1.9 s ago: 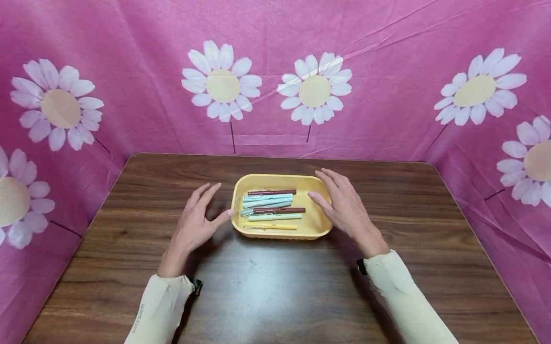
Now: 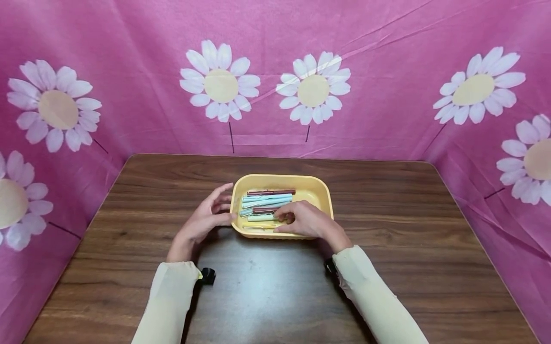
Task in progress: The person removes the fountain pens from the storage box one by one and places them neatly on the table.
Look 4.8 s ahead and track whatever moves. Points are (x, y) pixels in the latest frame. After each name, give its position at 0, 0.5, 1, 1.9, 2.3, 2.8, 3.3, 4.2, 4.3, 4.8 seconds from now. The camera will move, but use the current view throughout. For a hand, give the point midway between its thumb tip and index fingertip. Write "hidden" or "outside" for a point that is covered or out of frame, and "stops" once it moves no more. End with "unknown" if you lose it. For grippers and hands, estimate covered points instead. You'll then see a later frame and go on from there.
yellow fountain pen: (266, 226) (267, 229) (268, 228) (273, 214) (279, 210) (289, 203) (306, 193) (326, 193) (327, 193) (334, 192)
right hand: (279, 228) (279, 231) (280, 231) (285, 216) (293, 213) (303, 205) (320, 194) (339, 194) (340, 195) (348, 194)

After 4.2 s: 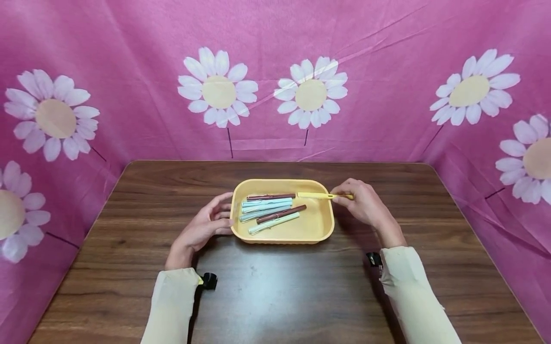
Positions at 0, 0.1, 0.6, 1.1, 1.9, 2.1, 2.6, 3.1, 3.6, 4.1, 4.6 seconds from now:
yellow fountain pen: (325, 196) (326, 196) (333, 195) (339, 194) (352, 191) (354, 192) (355, 196) stops
right hand: (339, 197) (340, 198) (347, 197) (353, 197) (366, 194) (369, 193) (370, 197) (369, 200) (370, 198) (372, 190) (359, 186)

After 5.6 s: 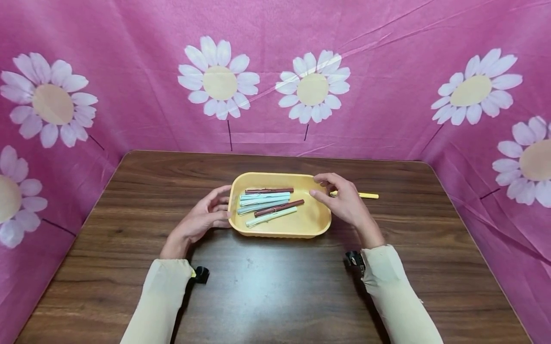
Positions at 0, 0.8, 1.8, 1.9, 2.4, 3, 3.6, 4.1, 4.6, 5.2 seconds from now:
dark red fountain pen: (279, 208) (279, 208) (279, 208) (279, 208) (277, 210) (278, 213) (279, 214) (280, 213) (284, 208) (292, 198)
right hand: (319, 187) (292, 198) (272, 217) (272, 217) (272, 215) (274, 216) (274, 217) (275, 214) (278, 210) (287, 199)

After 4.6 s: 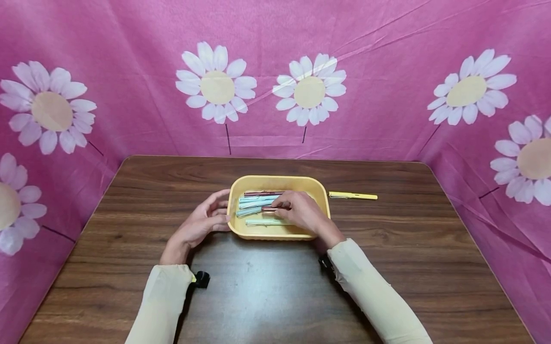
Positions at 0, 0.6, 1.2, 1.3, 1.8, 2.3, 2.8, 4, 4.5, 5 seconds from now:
dark red fountain pen: (282, 210) (290, 199) (310, 194) (314, 193) (328, 193) (337, 192) (344, 190) (348, 197) stops
right hand: (277, 212) (285, 201) (306, 196) (310, 195) (325, 194) (332, 194) (342, 192) (349, 201) (352, 200) (344, 189)

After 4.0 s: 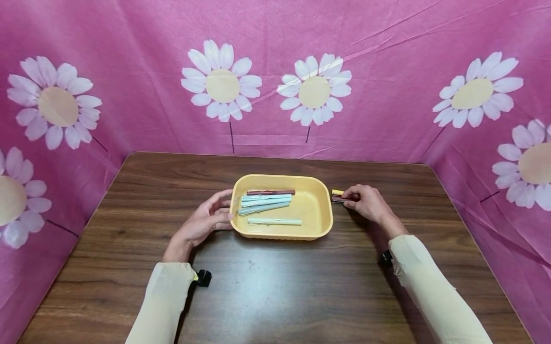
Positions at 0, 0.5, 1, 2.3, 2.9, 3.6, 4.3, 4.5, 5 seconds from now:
pale green fountain pen: (275, 222) (275, 222) (275, 222) (275, 222) (275, 222) (272, 219) (275, 214) (275, 213) (280, 210)
right hand: (351, 201) (354, 200) (347, 190) (284, 205) (273, 217) (271, 222) (273, 218) (275, 216) (279, 214)

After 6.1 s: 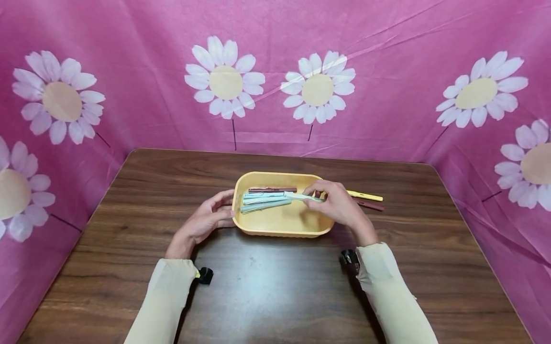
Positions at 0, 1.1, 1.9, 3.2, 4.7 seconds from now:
pale green fountain pen: (309, 198) (336, 201) (356, 201) (354, 206) (352, 205)
right hand: (310, 201) (338, 202) (359, 202) (359, 207) (355, 191)

